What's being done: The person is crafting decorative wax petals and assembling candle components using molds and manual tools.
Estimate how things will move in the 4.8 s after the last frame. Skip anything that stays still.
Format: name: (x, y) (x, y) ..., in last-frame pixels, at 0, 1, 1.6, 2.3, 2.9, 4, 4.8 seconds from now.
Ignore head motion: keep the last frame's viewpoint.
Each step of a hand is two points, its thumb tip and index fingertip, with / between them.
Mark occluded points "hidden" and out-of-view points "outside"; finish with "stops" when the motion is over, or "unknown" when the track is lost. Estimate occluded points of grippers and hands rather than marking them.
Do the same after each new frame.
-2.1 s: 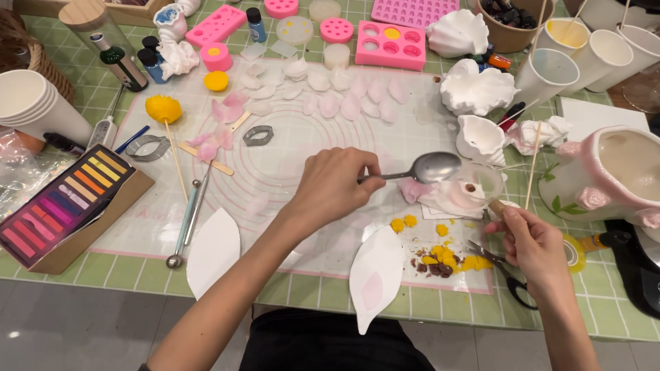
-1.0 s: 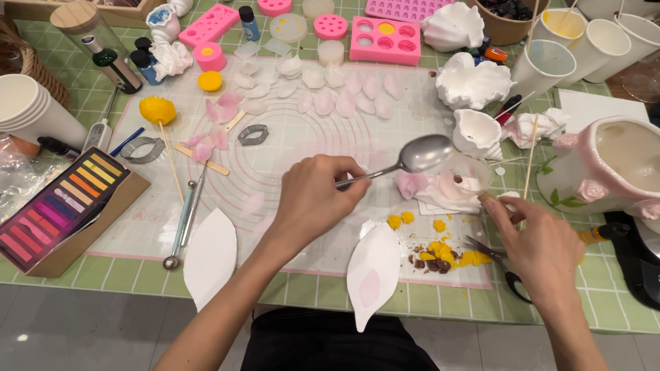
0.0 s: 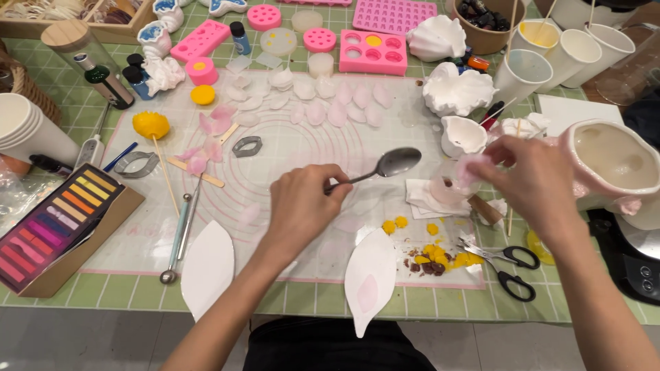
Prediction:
metal spoon: (377, 171) (455, 232) (521, 267) (502, 209) (416, 145) (461, 165) (473, 180)
small clear melting cup with wooden handle: (456, 185) (462, 192) (470, 191) (471, 195) (467, 190) (472, 197) (463, 214)
pink wax lump: (470, 170) (479, 203) stops
left hand: (348, 188)/(344, 184) (411, 284)/(419, 257) (430, 275)/(427, 261) (369, 167)/(374, 158) (341, 110)/(348, 114) (396, 160)/(397, 152) (394, 162)/(401, 158)
right hand: (469, 169)/(487, 160) (481, 229)/(484, 219) (504, 242)/(505, 234) (508, 245)/(519, 226) (484, 219)/(489, 206) (490, 231)/(496, 217) (472, 257)/(484, 232)

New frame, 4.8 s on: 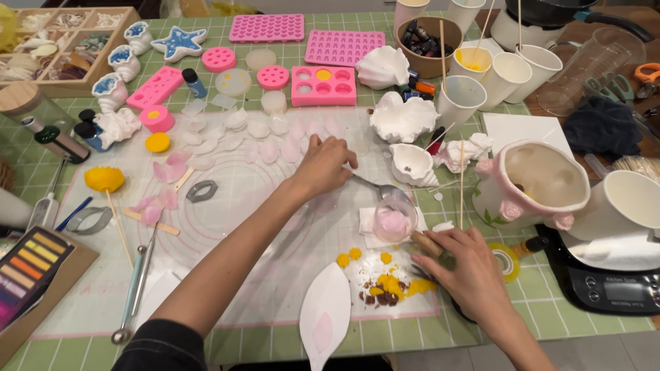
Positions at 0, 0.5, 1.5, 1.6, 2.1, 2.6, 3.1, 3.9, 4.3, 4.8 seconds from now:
metal spoon: (377, 188) (372, 217) (279, 286) stops
small clear melting cup with wooden handle: (395, 221) (392, 264) (292, 336) stops
plain white leaf-shaped dish: (158, 296) (158, 296) (158, 296) (158, 296) (158, 296) (158, 296) (158, 296) (158, 296) (158, 296) (180, 336)
left hand: (345, 175)/(351, 171) (356, 216)/(354, 216) (311, 282)/(318, 282) (303, 280)/(310, 280) (320, 287)/(328, 292) (327, 295)/(335, 294) (352, 257)/(360, 258) (265, 247)/(273, 242) (213, 307)/(217, 295) (192, 346)/(160, 322)
right hand: (417, 262)/(428, 237) (420, 300)/(425, 276) (385, 264)/(383, 258) (449, 216)/(447, 214) (475, 203)/(467, 202) (446, 195)/(431, 206) (427, 201)/(422, 209) (465, 287)/(460, 284) (477, 340)/(472, 329) (376, 370)/(372, 366)

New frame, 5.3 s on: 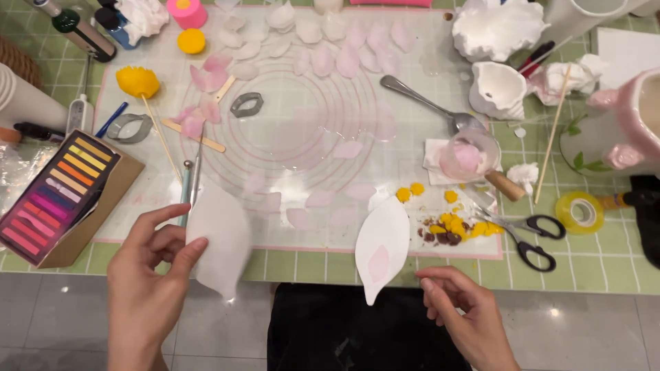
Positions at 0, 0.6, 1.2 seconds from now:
plain white leaf-shaped dish: (219, 240) (347, 254) (372, 261)
left hand: (206, 244)/(187, 214) (321, 249)/(321, 219) (343, 249)/(342, 222)
right hand: (427, 290)/(418, 279) (407, 250)/(406, 236) (406, 246)/(410, 242)

